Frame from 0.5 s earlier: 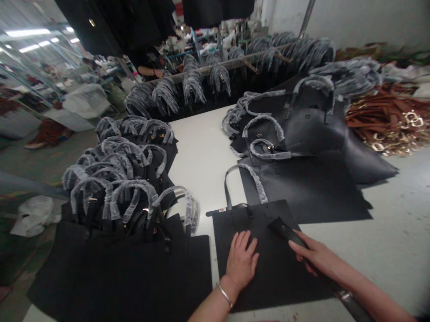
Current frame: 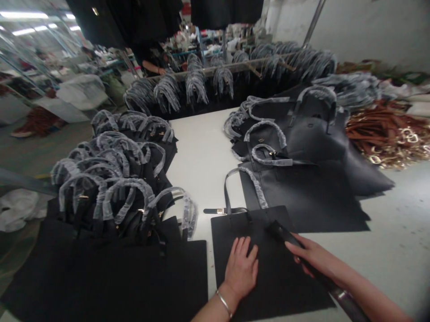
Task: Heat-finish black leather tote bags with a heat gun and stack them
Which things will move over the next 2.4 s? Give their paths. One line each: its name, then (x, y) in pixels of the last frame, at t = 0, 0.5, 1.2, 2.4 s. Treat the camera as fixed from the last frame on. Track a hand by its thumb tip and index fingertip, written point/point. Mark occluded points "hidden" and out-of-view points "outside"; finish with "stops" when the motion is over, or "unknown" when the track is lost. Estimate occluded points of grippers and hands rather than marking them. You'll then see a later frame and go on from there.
black leather tote bag with gold buckle: (265, 261) (265, 273) stops
black handheld heat gun: (322, 279) (315, 287) (313, 283) (302, 259)
left hand: (257, 260)/(258, 246) (263, 273)/(262, 256) (262, 277)/(262, 259) (263, 277)/(262, 261)
right hand: (284, 240)/(281, 234) (276, 251)/(272, 235) (275, 244)/(273, 231) (264, 241)/(261, 226)

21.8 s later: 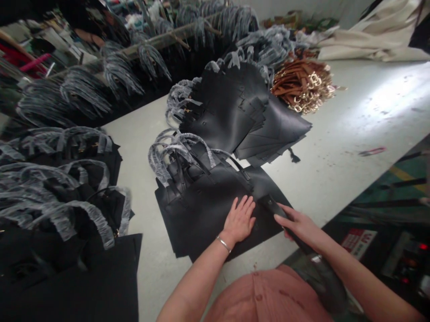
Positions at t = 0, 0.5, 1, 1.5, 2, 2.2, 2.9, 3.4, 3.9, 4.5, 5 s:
black handheld heat gun: (310, 252) (324, 262) (326, 264) (329, 269) (323, 268) (323, 274) (311, 258) (319, 262) (319, 261) (308, 251) (320, 248)
left hand: (256, 219)/(256, 204) (256, 218)/(255, 204) (258, 213)/(260, 209) (266, 211)/(264, 213) (259, 205)/(260, 204) (254, 205)/(258, 198) (255, 207)/(257, 199) (255, 206)/(257, 198) (255, 206)/(257, 199) (255, 206)/(257, 199) (253, 204)/(253, 204)
right hand: (277, 217)/(275, 207) (281, 227)/(279, 215) (295, 226)/(295, 211) (308, 235)/(310, 216) (298, 234)/(299, 217) (292, 237)/(289, 221) (283, 220)/(281, 211) (282, 224)/(280, 214) (281, 228)/(278, 216) (282, 217)/(280, 207) (290, 215)/(290, 201)

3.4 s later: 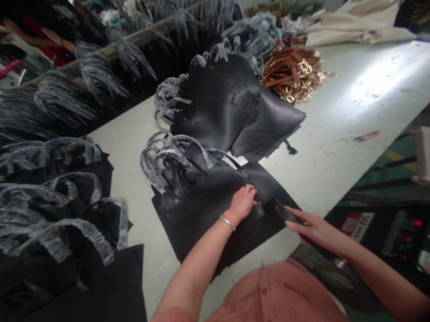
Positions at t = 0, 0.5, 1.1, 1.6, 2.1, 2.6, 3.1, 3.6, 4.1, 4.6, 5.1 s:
black handheld heat gun: (326, 255) (326, 254) (314, 245) (326, 241) (335, 278) (318, 278) (323, 273) (311, 241) (299, 224) (289, 220) (273, 207)
black leather tote panel with wrapped handle: (216, 210) (216, 210) (215, 211) (216, 214) (210, 216) (212, 215) (212, 215) (213, 217) (214, 220) (218, 228) (219, 229)
left hand: (257, 203)/(257, 195) (256, 203)/(258, 195) (256, 203)/(257, 195) (254, 201)/(254, 201) (242, 228)/(246, 228) (241, 230)/(244, 227) (241, 230)/(244, 227) (243, 229)/(245, 219) (250, 226)/(248, 209) (263, 226)/(256, 207) (246, 219)/(239, 201)
right hand: (285, 220)/(282, 208) (285, 224)/(280, 211) (285, 213)/(281, 202) (293, 210)/(291, 195) (290, 246)/(281, 227) (273, 249)/(264, 231) (279, 241)/(271, 223) (275, 213)/(273, 198) (258, 193)/(255, 188) (253, 198)/(250, 188) (236, 185)/(235, 181)

